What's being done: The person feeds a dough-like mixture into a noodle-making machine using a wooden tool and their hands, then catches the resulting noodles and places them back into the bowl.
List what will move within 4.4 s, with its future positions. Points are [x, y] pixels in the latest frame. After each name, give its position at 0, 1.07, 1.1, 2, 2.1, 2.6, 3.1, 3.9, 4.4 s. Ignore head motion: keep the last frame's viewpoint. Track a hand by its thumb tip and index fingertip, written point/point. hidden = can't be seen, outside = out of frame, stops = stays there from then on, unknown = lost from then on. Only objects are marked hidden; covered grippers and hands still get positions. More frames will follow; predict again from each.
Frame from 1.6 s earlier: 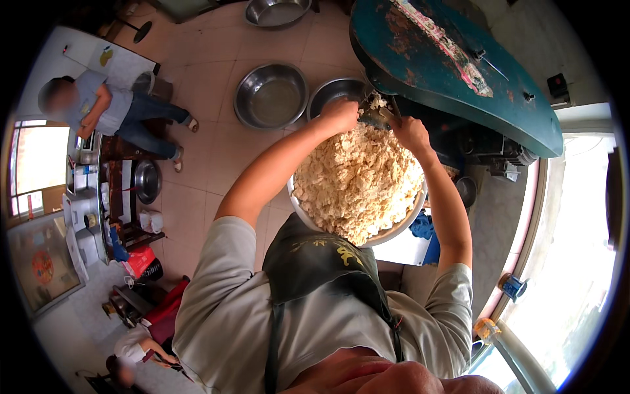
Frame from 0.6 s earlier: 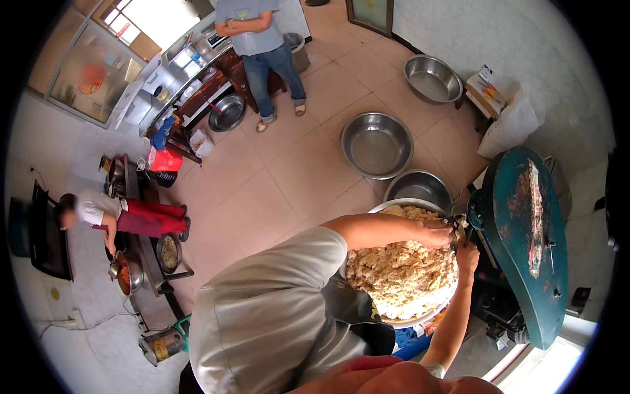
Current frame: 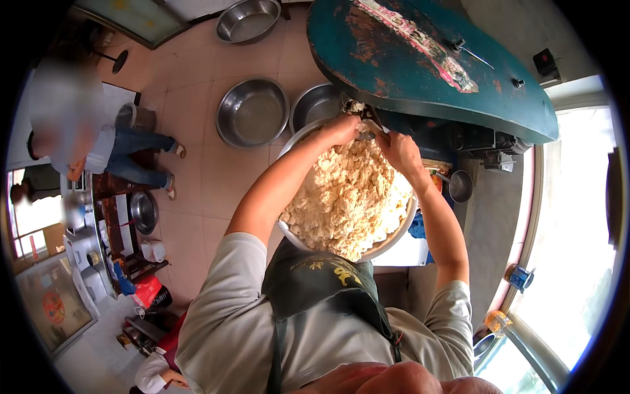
short wooden stick: [374, 128] [356, 125] [356, 124] [360, 116] [361, 119] [365, 125] [376, 117] [368, 115] [361, 119]
left hand: [354, 130]/[356, 125] [345, 116]/[351, 106] [342, 117]/[349, 107] [317, 189]/[344, 159] [317, 189]/[342, 164] [342, 157]/[356, 145] [358, 132]/[357, 117] [361, 164]/[365, 147] [363, 171]/[373, 160]
right hand: [378, 135]/[389, 141] [357, 127]/[367, 131] [356, 125]/[367, 130] [360, 119]/[372, 125] [360, 121]/[373, 127] [366, 128]/[377, 132] [374, 120]/[390, 126] [366, 116]/[380, 123] [361, 119]/[375, 126]

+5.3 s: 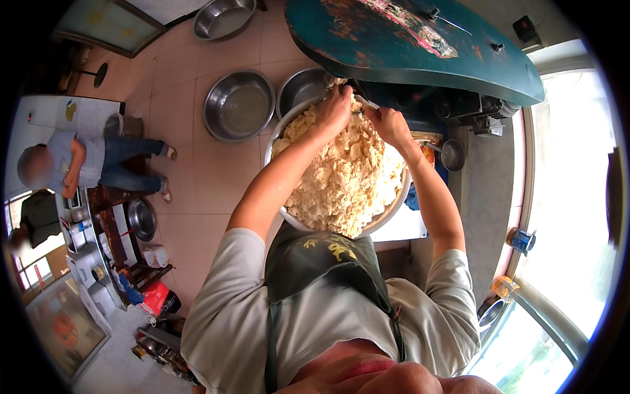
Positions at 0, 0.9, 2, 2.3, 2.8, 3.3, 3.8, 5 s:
short wooden stick: [364, 105] [346, 107] [354, 98] [353, 99] [393, 109] [391, 111] [356, 112] [347, 102]
left hand: [345, 100]/[345, 89] [334, 111]/[334, 102] [341, 88]/[341, 84] [357, 130]/[362, 121] [369, 139]/[374, 135] [343, 128]/[350, 124] [328, 107]/[332, 100] [345, 169]/[348, 160]
right hand: [368, 111]/[378, 117] [351, 111]/[365, 115] [353, 98]/[366, 104] [353, 103]/[359, 87] [397, 120]/[398, 124] [392, 123]/[388, 122] [358, 113]/[370, 120] [347, 102]/[359, 111]

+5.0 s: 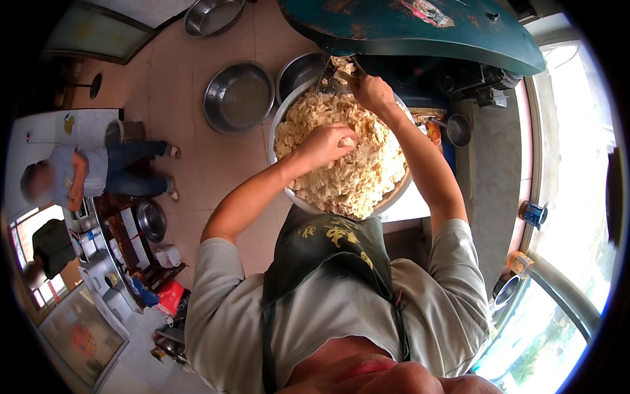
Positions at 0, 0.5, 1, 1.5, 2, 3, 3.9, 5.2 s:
short wooden stick: [348, 80] [352, 77] [357, 69] [340, 76] [352, 64] [369, 90] [353, 81] [354, 74]
left hand: [352, 147]/[355, 138] [351, 117]/[351, 108] [348, 116]/[351, 107] [356, 125]/[352, 113] [356, 113]/[350, 105] [381, 158]/[385, 138] [362, 142]/[360, 112] [363, 129]/[361, 107]
right hand: [349, 80]/[362, 89] [349, 74]/[359, 82] [352, 74]/[362, 83] [341, 81]/[354, 83] [350, 67]/[363, 75] [378, 100]/[385, 104] [354, 81]/[366, 86] [349, 80]/[361, 84]

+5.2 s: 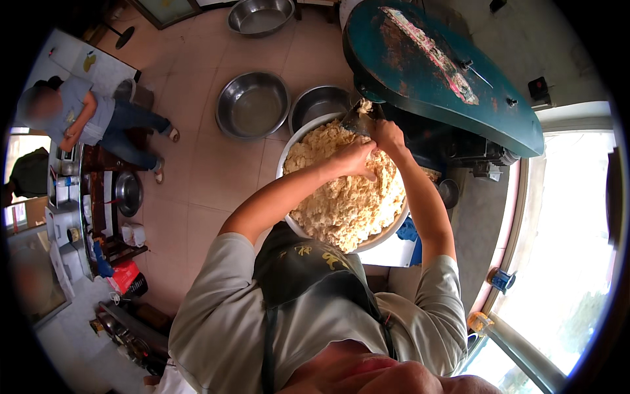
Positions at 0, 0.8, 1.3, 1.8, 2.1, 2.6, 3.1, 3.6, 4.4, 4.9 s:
short wooden stick: [374, 120] [371, 111] [377, 125] [374, 116] [372, 117] [374, 119] [376, 119] [381, 133] [387, 157] [372, 128]
left hand: [370, 172]/[373, 152] [367, 151]/[372, 139] [362, 122]/[363, 111] [387, 161]/[385, 147] [377, 161]/[380, 151] [369, 155]/[371, 151] [367, 155]/[373, 151] [355, 150]/[354, 144] [366, 123]/[367, 115] [369, 165]/[372, 153]
right hand: [369, 124]/[377, 130] [371, 115]/[379, 121] [382, 130]/[389, 137] [374, 114]/[384, 122] [372, 115]/[381, 123] [371, 116]/[381, 124] [377, 118]/[387, 126] [387, 142]/[392, 148] [392, 169]/[396, 174] [375, 132]/[383, 140]

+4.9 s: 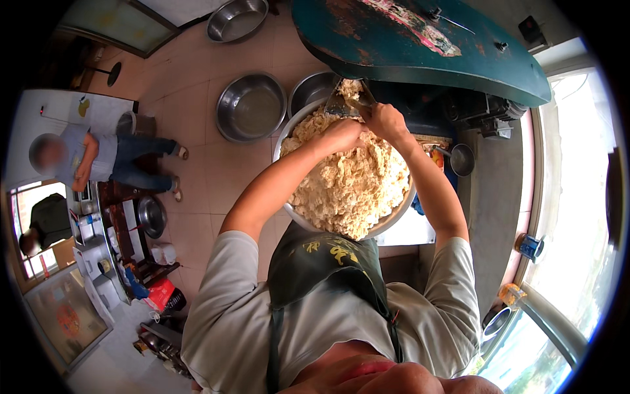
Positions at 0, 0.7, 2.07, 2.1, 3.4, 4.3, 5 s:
short wooden stick: [358, 106] [359, 95] [358, 95] [356, 100] [359, 117] [359, 100] [359, 91]
left hand: [364, 146]/[365, 132] [354, 124]/[356, 116] [353, 125]/[353, 119] [352, 125]/[352, 118] [359, 197]/[353, 159] [353, 169]/[352, 155] [347, 172]/[358, 163]
right hand: [362, 110]/[374, 117] [358, 95]/[371, 101] [358, 99]/[370, 103] [357, 101]/[368, 105] [365, 125]/[375, 129] [358, 98]/[373, 107] [359, 93]/[369, 102]

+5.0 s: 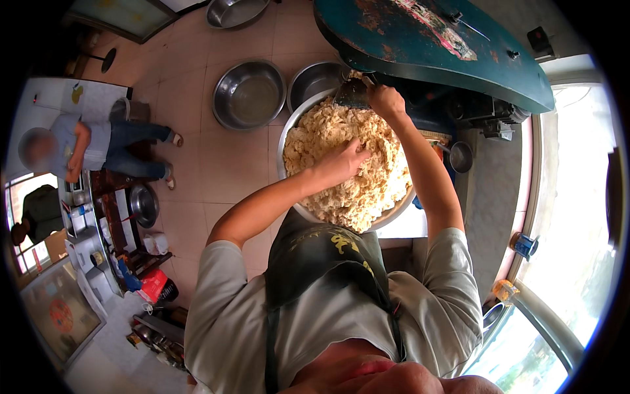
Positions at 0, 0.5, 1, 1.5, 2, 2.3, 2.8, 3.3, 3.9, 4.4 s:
short wooden stick: [368, 84] [372, 95] [384, 100] [374, 97] [369, 95] [373, 97] [368, 88] [361, 89] [361, 82] [381, 90]
left hand: [355, 164]/[365, 156] [364, 124]/[362, 110] [368, 94]/[353, 75] [346, 95]/[353, 84] [384, 152]/[390, 136] [380, 157]/[384, 145] [364, 145]/[364, 134] [364, 140]/[361, 127] [364, 138]/[360, 126] [365, 84]/[364, 81]
right hand: [369, 86]/[378, 96] [374, 96]/[382, 103] [385, 106]/[396, 116] [375, 98]/[387, 108] [365, 94]/[381, 100] [372, 95]/[387, 105] [367, 90]/[381, 96] [362, 91]/[374, 99] [361, 84]/[374, 91] [383, 91]/[396, 101]

